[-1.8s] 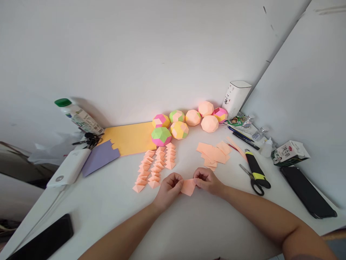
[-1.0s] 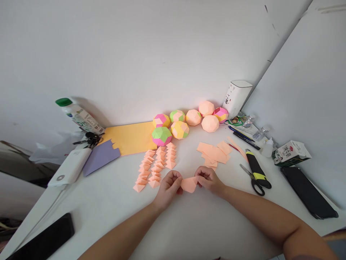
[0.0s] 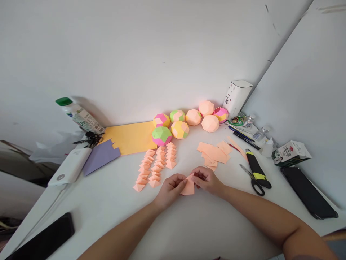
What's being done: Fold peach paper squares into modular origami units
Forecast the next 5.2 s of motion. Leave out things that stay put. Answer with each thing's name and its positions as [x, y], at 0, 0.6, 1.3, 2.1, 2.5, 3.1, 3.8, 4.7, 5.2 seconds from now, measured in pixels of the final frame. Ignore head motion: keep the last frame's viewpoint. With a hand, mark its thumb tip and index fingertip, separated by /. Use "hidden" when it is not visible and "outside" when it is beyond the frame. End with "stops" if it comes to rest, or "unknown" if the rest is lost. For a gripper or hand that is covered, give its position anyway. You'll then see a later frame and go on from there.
peach origami paper piece: [188, 186] [188, 183] [187, 183] [187, 178] [189, 186] stops
left hand: [188, 180]/[188, 183] [187, 180]/[184, 180] [188, 180]/[182, 183] [185, 178]/[182, 170] [189, 184]/[185, 189] [185, 179]/[182, 181] [186, 182]/[189, 175] [188, 184]/[191, 175] [188, 181]/[192, 183]
right hand: [192, 179]/[192, 178] [190, 184]/[198, 186] [191, 180]/[196, 183] [191, 181]/[197, 182] [192, 180]/[199, 183] [191, 182]/[196, 185] [191, 182]/[194, 184] [191, 181]/[189, 184] [191, 179]/[196, 183]

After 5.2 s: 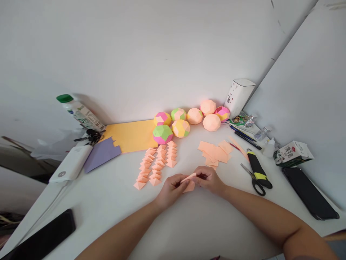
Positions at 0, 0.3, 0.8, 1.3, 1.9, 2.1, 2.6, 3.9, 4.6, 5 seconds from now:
left hand: [189, 180]/[193, 182] [188, 181]/[193, 183] [189, 181]/[192, 186] [189, 181]/[189, 189] [189, 182]/[190, 188] [189, 182]/[190, 188] [187, 178]/[190, 180] [186, 176]/[188, 176] [186, 176]/[186, 180] [185, 176]/[184, 182]
right hand: [192, 178]/[197, 182] [192, 179]/[194, 175] [192, 180]/[194, 179] [192, 180]/[194, 179] [193, 180]/[195, 179] [194, 178]/[195, 179] [196, 172]/[196, 177] [191, 177]/[187, 176] [191, 177]/[187, 179] [191, 179]/[188, 179]

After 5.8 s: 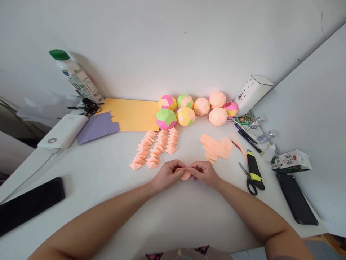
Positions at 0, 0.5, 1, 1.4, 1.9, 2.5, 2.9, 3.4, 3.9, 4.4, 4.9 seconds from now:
left hand: [186, 169]/[184, 172] [185, 167]/[184, 168] [185, 169]/[182, 171] [186, 167]/[183, 170] [185, 165]/[181, 168] [186, 165]/[184, 163] [187, 170]/[189, 160] [185, 170]/[187, 159] [187, 170]/[190, 162] [189, 169]/[193, 168] [189, 168]/[194, 168]
right hand: [189, 169]/[188, 172] [192, 168]/[193, 172] [194, 168]/[196, 170] [191, 167]/[192, 169] [194, 164]/[195, 166] [192, 165]/[190, 161] [191, 164]/[195, 170] [190, 169]/[197, 174] [190, 169]/[191, 173] [191, 167]/[192, 165] [191, 166]/[192, 166]

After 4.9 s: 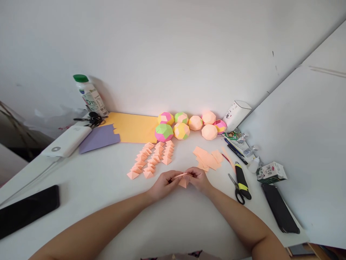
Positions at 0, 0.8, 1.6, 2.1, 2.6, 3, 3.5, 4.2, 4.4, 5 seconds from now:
left hand: [182, 177]/[187, 177] [183, 178]/[186, 180] [182, 176]/[184, 175] [182, 177]/[181, 171] [183, 176]/[181, 176] [183, 176]/[179, 178] [177, 173]/[175, 173] [179, 178]/[177, 180] stops

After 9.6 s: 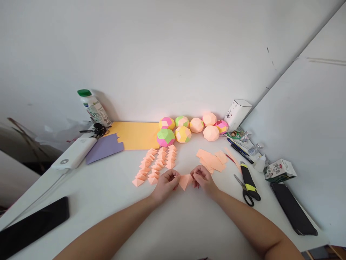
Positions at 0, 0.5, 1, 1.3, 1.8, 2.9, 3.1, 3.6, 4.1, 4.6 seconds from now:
left hand: [181, 176]/[178, 180] [178, 172]/[176, 177] [182, 174]/[180, 169] [182, 175]/[180, 169] [184, 178]/[183, 176] [186, 182]/[185, 175] [186, 181]/[185, 175] [186, 181]/[184, 176] [187, 180]/[186, 184] [186, 181]/[183, 186]
right hand: [193, 175]/[194, 175] [190, 177]/[193, 180] [190, 177]/[188, 176] [190, 178]/[187, 178] [188, 181]/[186, 177] [187, 180]/[185, 180] [188, 180]/[185, 180] [187, 183]/[184, 182] [187, 182]/[184, 181] [186, 182]/[186, 185]

